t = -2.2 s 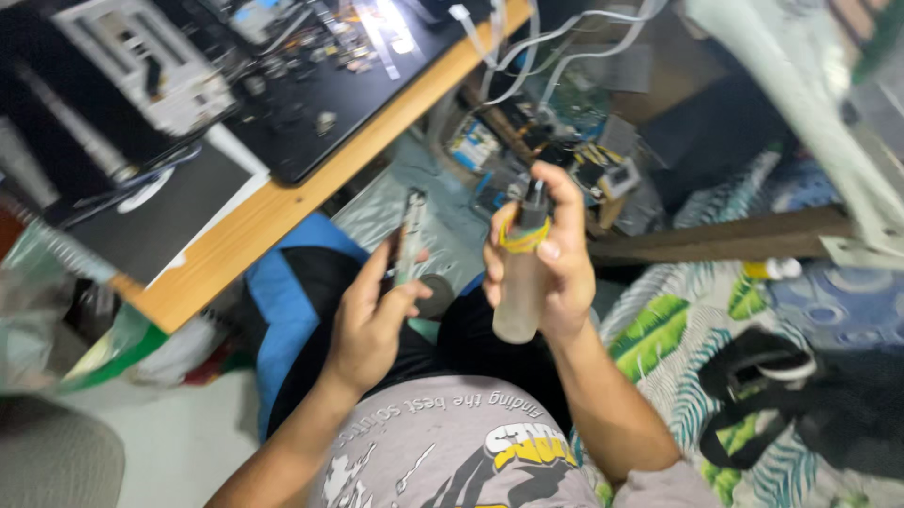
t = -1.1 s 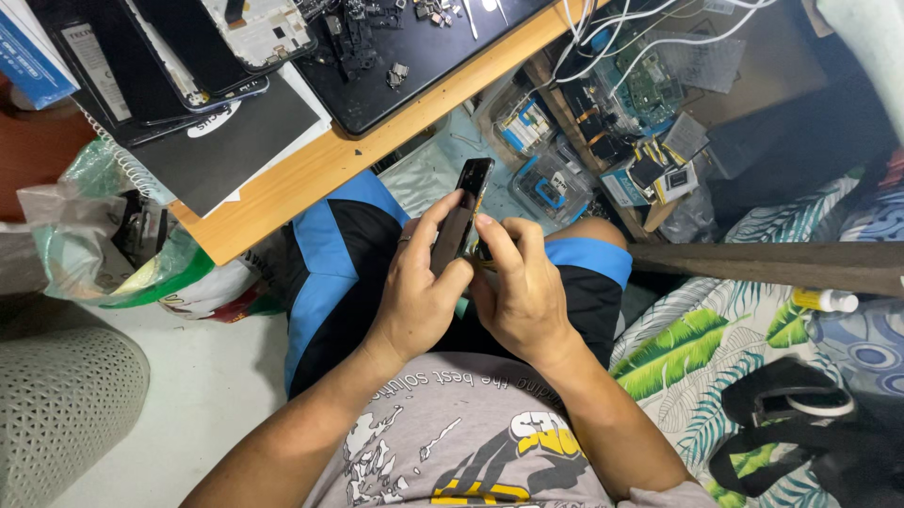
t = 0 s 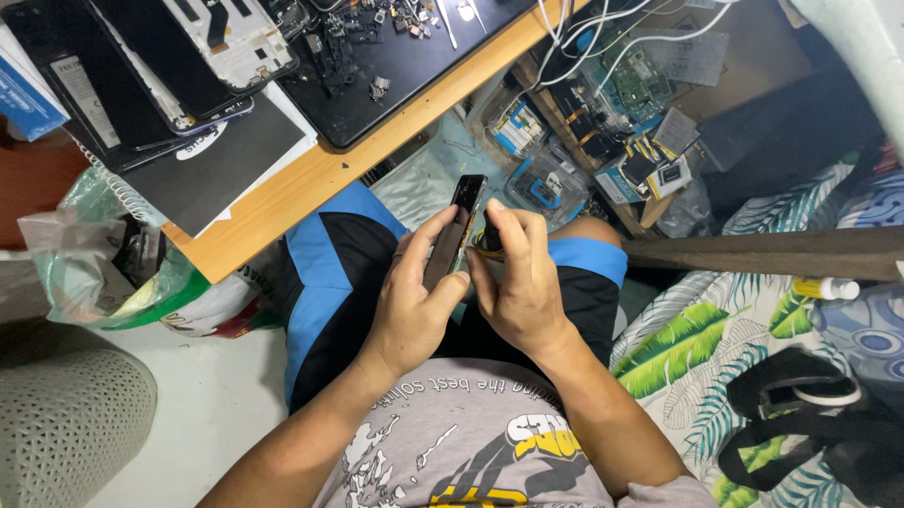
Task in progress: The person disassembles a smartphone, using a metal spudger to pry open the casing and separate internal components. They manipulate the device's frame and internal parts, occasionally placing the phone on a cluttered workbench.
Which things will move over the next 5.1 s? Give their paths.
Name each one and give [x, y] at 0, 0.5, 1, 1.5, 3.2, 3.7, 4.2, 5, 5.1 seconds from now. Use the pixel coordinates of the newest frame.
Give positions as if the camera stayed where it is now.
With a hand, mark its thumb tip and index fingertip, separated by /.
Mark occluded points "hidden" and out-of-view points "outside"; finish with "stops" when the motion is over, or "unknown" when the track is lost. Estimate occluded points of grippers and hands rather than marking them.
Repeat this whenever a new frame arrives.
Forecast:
disassembled smartphone frame: [456, 236] [458, 237] [460, 237] [457, 244] [431, 248] [409, 249] [409, 237] [401, 232] [400, 232]
left hand: [460, 274]/[449, 210] [460, 277]/[456, 214] [458, 271]/[467, 213] [453, 269]/[468, 222] [416, 260]/[446, 227] [393, 262]/[424, 225] [395, 252]/[423, 211] [384, 250]/[413, 208] [382, 251]/[409, 207]

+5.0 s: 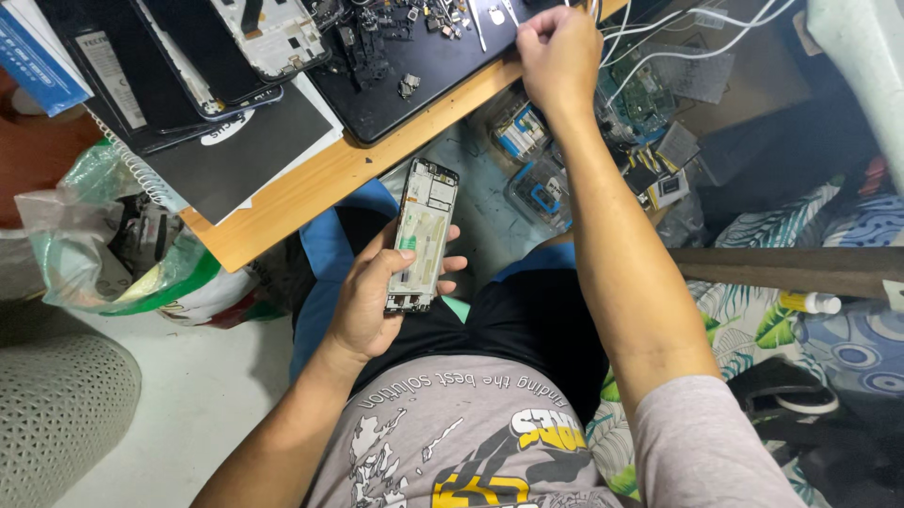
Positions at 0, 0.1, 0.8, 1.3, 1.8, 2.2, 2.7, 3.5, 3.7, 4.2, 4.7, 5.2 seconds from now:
disassembled smartphone frame: [421, 236] [420, 236] [427, 244] [489, 284] [497, 289] [495, 294] [497, 292] [489, 294] [489, 293] [493, 297] [498, 300] [488, 300]
metal tweezers: [511, 14] [512, 14] [561, 100] [618, 293] [596, 319] [588, 316] [580, 316] [582, 303] [584, 304] [579, 294] [586, 282] [594, 280]
left hand: [405, 253]/[433, 212] [403, 254]/[429, 210] [408, 261]/[436, 219] [474, 283]/[494, 281] [477, 279]/[492, 263] [480, 285]/[491, 271] [480, 284]/[492, 272] [477, 287]/[485, 275] [477, 287]/[486, 275] [477, 288]/[488, 276] [481, 292]/[493, 280] [481, 296]/[492, 278]
right hand: [525, 26]/[531, 34] [531, 30]/[536, 39] [556, 150]/[556, 152] [553, 281]/[547, 272] [538, 291]/[542, 281] [526, 294]/[536, 284] [527, 291]/[537, 283] [540, 285]/[535, 279] [539, 289]/[535, 276] [540, 286]/[533, 275] [551, 279]/[543, 272] [549, 280]/[543, 269]

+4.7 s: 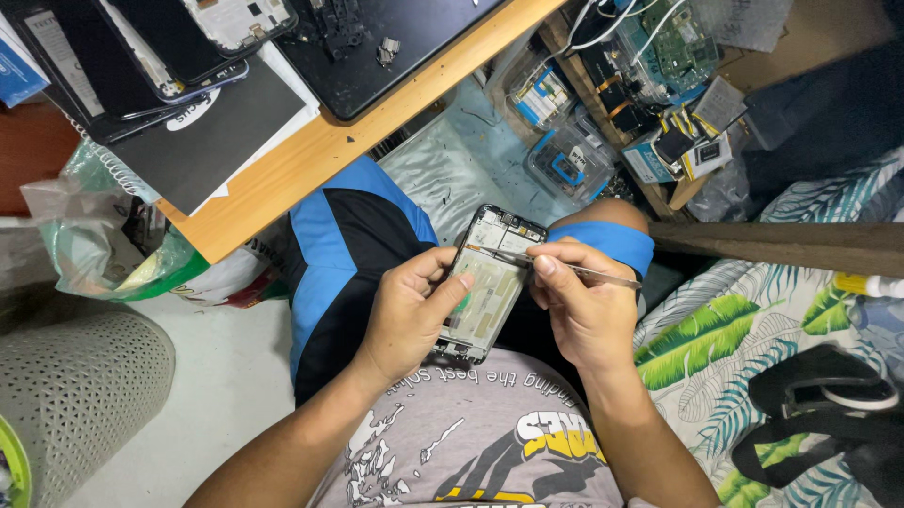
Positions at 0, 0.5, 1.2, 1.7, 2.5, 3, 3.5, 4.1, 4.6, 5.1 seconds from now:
disassembled smartphone frame: [487, 285] [477, 285] [473, 293] [469, 292] stops
metal tweezers: [565, 268] [569, 265] [574, 249] [577, 242] [577, 236] [577, 232] [577, 240] [576, 244] [570, 242] [569, 236]
right hand: [545, 263]/[537, 255] [539, 264]/[533, 252] [544, 248]/[555, 243] [548, 242]/[556, 237] [546, 238]/[554, 234] [546, 234]/[553, 230] [545, 239]/[553, 235] [544, 244]/[554, 239] [537, 245]/[547, 241] [537, 241]/[546, 237]

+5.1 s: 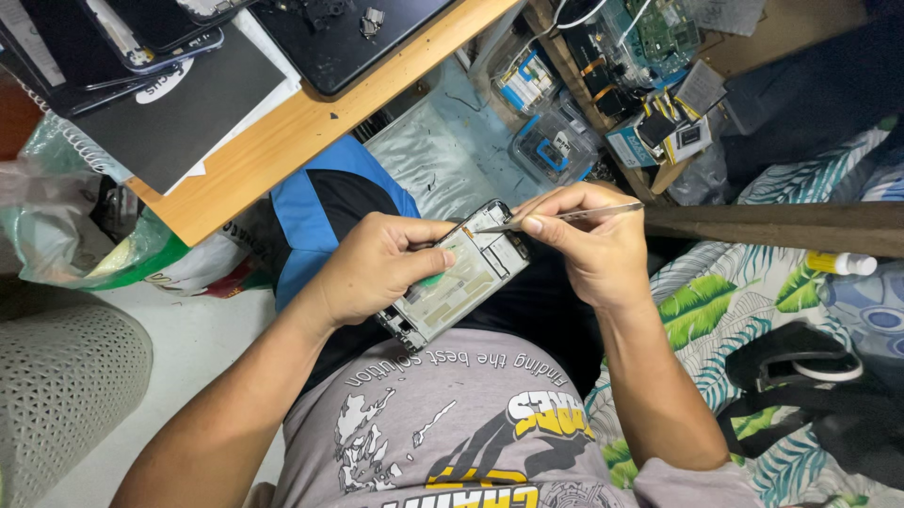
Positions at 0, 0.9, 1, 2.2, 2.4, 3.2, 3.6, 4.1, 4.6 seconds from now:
disassembled smartphone frame: [453, 277] [462, 273] [462, 274] [464, 271] [461, 271] [463, 275] [463, 276] [456, 274] [423, 262]
metal tweezers: [562, 217] [549, 302] [549, 301] [536, 315] [529, 313] [510, 299] [530, 318] [531, 311] [289, 105]
left hand: [451, 258]/[474, 236] [454, 260]/[477, 241] [455, 261]/[476, 242] [458, 259]/[474, 235] [455, 258]/[470, 237] [457, 261]/[478, 243] [455, 266]/[476, 246] [442, 262]/[462, 241] [416, 247]/[429, 235]
right hand: [529, 222]/[538, 218] [517, 276]/[527, 269] [516, 276]/[526, 269] [500, 283]/[510, 274] [495, 280]/[504, 274] [493, 282]/[501, 279] [496, 286]/[508, 281] [497, 283]/[510, 271] [361, 119]/[342, 89]

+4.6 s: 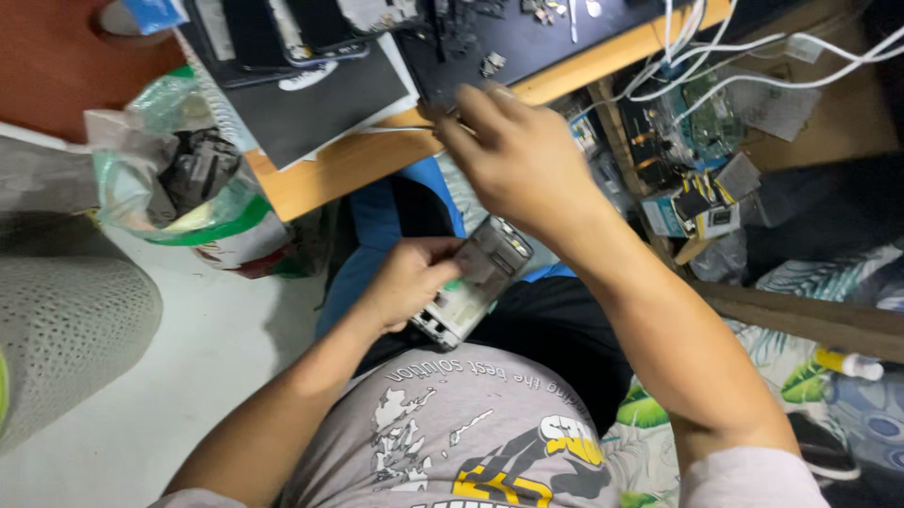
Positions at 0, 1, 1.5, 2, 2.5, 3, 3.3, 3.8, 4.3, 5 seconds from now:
disassembled smartphone frame: [472, 282] [465, 276] [480, 273] [508, 276] [528, 291] [535, 296] stops
metal tweezers: [403, 128] [318, 90] stops
silver pen-shaped precision knife: hidden hidden hidden [871, 181] [630, 307] [618, 328] [620, 327] [621, 316] stops
left hand: [468, 268]/[479, 257] [458, 259]/[475, 245] [474, 257]/[489, 240] [500, 261]/[515, 242] [521, 278]/[535, 262] [526, 284]/[537, 270] [527, 283]/[538, 271] [527, 285]/[545, 274] stops
right hand: [456, 147]/[446, 120] [502, 161]/[544, 145] outside [845, 205]/[865, 209] [593, 291]/[607, 280] [582, 301]/[594, 290] stops

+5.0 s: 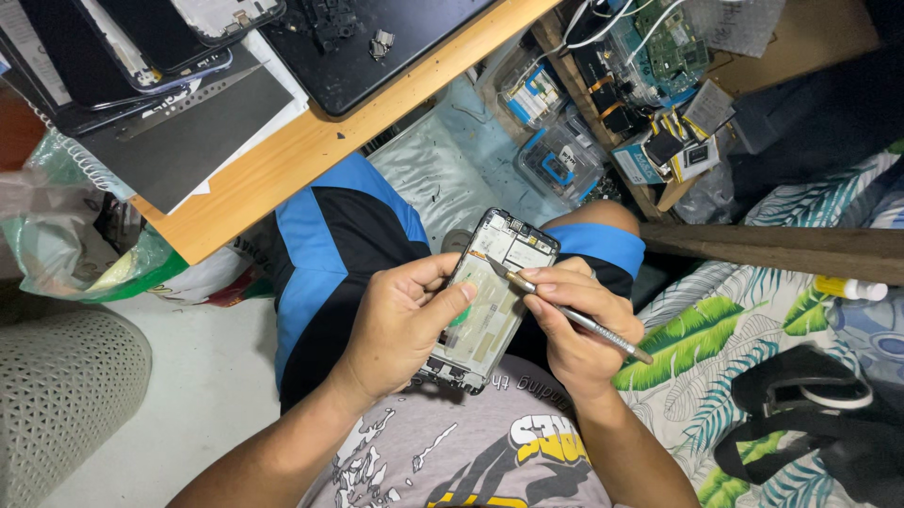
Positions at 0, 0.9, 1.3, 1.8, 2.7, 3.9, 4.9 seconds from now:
silver pen-shaped precision knife: [568, 310] [584, 304] [586, 295] [585, 295] [574, 291] [573, 302] [569, 300]
right hand: [526, 296]/[544, 286] [543, 299]/[554, 288] [547, 292]/[555, 281] [541, 290]/[550, 276] stops

